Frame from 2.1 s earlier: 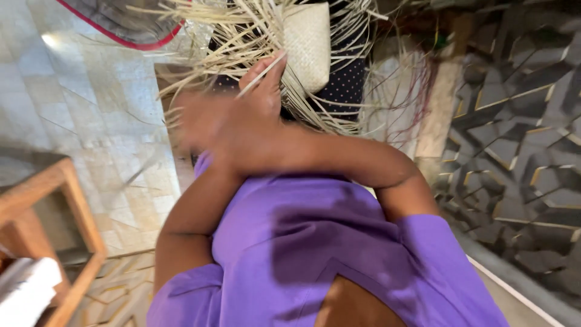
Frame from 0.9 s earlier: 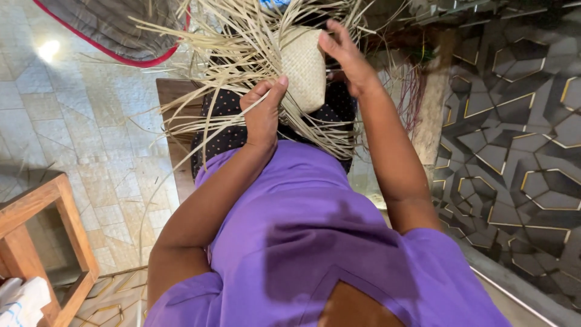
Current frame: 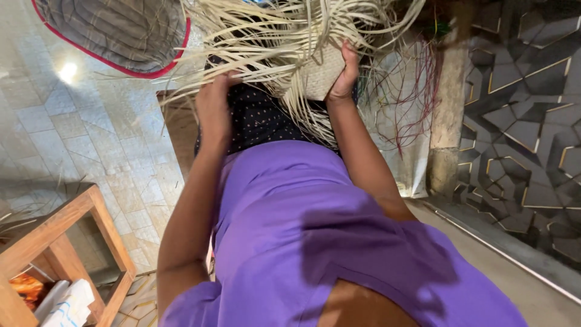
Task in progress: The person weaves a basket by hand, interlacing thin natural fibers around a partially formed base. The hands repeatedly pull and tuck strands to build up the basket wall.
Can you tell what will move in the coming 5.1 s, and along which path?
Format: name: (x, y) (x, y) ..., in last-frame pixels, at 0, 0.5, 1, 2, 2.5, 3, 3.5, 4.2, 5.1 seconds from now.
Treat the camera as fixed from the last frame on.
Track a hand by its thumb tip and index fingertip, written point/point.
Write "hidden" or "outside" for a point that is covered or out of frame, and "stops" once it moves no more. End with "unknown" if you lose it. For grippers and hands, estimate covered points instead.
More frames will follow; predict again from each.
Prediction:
partly woven straw basket: (313, 62) (310, 67) (311, 72) (327, 70) (316, 75) (318, 77) (314, 75) (321, 71) (320, 66)
left hand: (233, 79)/(244, 85) (286, 82)/(288, 80) (289, 82)/(290, 88) (307, 98)/(306, 98) (298, 100)/(298, 99) (301, 91)/(300, 95) (299, 95)/(298, 98) (303, 90)/(305, 89) (300, 91)/(303, 97)
right hand: (346, 49)/(345, 46) (335, 55)/(333, 49) (335, 56)/(336, 27) (407, 172)/(404, 168) (389, 198)/(391, 197) (508, 243)/(513, 210) (337, 105)/(344, 120) (312, 94)/(314, 105) (301, 98)/(302, 98)

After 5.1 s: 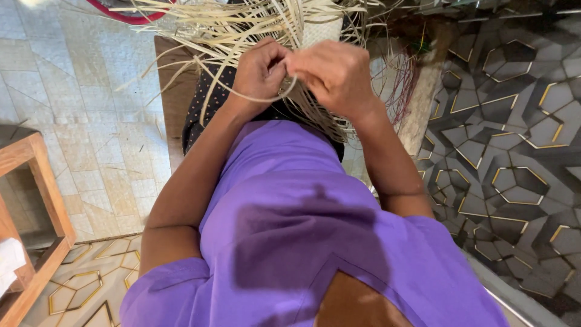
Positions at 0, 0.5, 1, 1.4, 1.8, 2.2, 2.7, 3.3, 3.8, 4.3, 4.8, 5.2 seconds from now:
partly woven straw basket: (310, 38) (312, 54) (313, 50) (310, 48) (305, 50) (307, 49) (313, 45) (315, 46) (308, 51) (310, 48) (311, 47) (314, 52)
left hand: (283, 64)/(285, 71) (290, 67)/(289, 78) (294, 65)/(296, 73) (287, 71)/(287, 78) (285, 67)/(288, 64) (289, 69)/(288, 79) (292, 67)/(292, 77) (294, 71)/(292, 80) (284, 68)/(285, 70) (289, 65)/(288, 72) (290, 66)/(289, 72) (293, 59)/(287, 75)
right hand: (287, 66)/(288, 68) (326, 73)/(315, 89) (311, 81)/(313, 88) (297, 50)/(300, 64) (294, 43)/(308, 49) (284, 38)/(290, 41) (314, 80)/(322, 86) (304, 76)/(315, 85) (288, 35)/(298, 41) (287, 55)/(302, 50) (304, 76)/(309, 75) (395, 90)/(341, 137)

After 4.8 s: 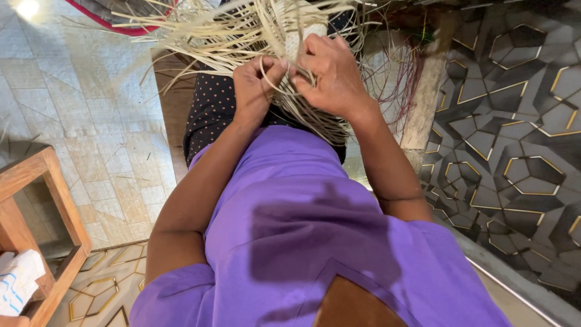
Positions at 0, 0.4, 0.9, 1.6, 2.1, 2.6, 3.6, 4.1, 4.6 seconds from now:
partly woven straw basket: (299, 47) (300, 53) (294, 55) (283, 57) (279, 48) (277, 55) (280, 52) (284, 61) (291, 60)
left hand: (279, 67)/(279, 74) (283, 61)/(278, 77) (279, 54)/(279, 58) (258, 63)/(255, 76) (272, 60)/(253, 87) (270, 62)/(269, 72) (270, 58)/(262, 57) (265, 72)/(261, 64) (272, 61)/(272, 71)
right hand: (293, 77)/(298, 76) (381, 88)/(328, 139) (288, 116)/(315, 125) (281, 116)/(307, 120) (366, 165)/(362, 143) (269, 57)/(264, 55) (282, 54)/(265, 47) (272, 64)/(277, 66) (158, 154)/(168, 161)

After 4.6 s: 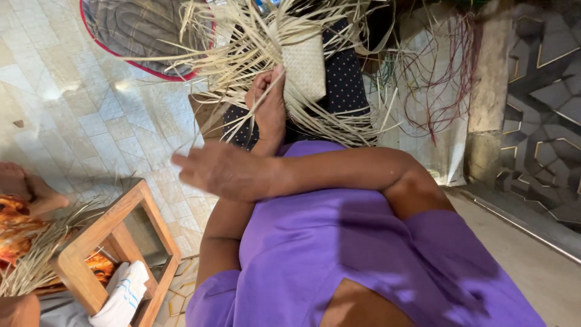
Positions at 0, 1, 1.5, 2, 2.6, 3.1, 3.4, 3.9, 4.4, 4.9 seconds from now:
partly woven straw basket: (296, 60) (277, 54) (281, 57) (283, 62) (272, 62) (268, 54) stops
left hand: (281, 65)/(284, 75) (250, 108)/(253, 116) (256, 71)/(257, 79) (263, 78)/(263, 89) (261, 88)/(259, 97) (264, 90)/(267, 89) (266, 91)/(268, 95) (262, 87)/(264, 88) (256, 88)/(252, 103) (258, 89)/(260, 86)
right hand: (191, 168)/(200, 173) (297, 51)/(301, 51) (299, 72)/(316, 63) (305, 73)/(321, 68) (248, 80)/(245, 74) (256, 100)/(257, 99) (261, 105)/(263, 105) (271, 100)/(286, 97) (239, 70)/(251, 82) (245, 70)/(257, 70)

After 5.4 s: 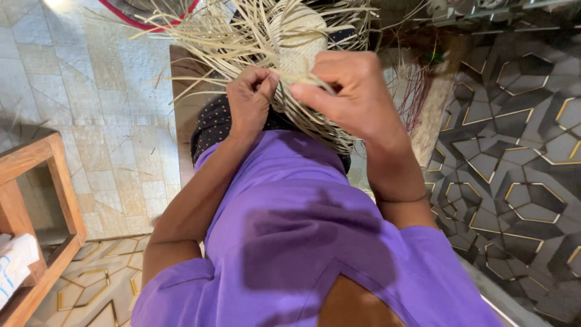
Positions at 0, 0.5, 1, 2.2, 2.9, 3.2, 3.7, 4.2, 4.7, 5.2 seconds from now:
partly woven straw basket: (296, 49) (301, 50) (300, 50) (303, 52) (300, 63) stops
left hand: (276, 75)/(277, 82) (284, 75)/(280, 86) (279, 78)/(276, 85) (278, 77)/(282, 83) (282, 68)/(277, 64) (247, 19)/(239, 26) (249, 61)/(256, 77) (284, 69)/(276, 62) (293, 63)/(286, 59) (290, 61)/(287, 74)
right hand: (290, 81)/(321, 99) (295, 90)/(314, 98) (261, 48)/(284, 53) (289, 80)/(303, 78) (297, 112)/(324, 121) (302, 122)/(317, 132) (298, 120)/(318, 129) (294, 73)/(286, 57) (292, 66)/(291, 55) (293, 64)/(291, 52)

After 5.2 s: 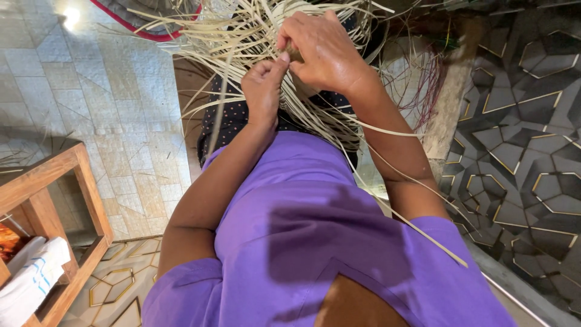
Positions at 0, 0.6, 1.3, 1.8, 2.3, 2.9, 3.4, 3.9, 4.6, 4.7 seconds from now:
partly woven straw basket: (296, 56) (297, 52) (309, 58) (304, 51) (302, 26) (304, 23) (300, 18) (292, 20) (296, 11) (299, 12)
left hand: (285, 55)/(283, 69) (285, 60)/(281, 61) (292, 64)/(289, 70) (282, 60)/(279, 75) (277, 61)/(273, 65) (277, 32)/(274, 35) (274, 43)/(277, 46) (273, 46)/(277, 43) (280, 46)/(281, 53) (282, 46)/(281, 52)
right hand: (287, 58)/(284, 46) (283, 64)/(283, 56) (202, 150)/(197, 161) (214, 183)/(212, 176) (325, 40)/(336, 40) (321, 52)/(334, 54) (327, 38)/(328, 38) (258, 37)/(272, 39) (296, 43)/(308, 61) (298, 54)/(315, 65)

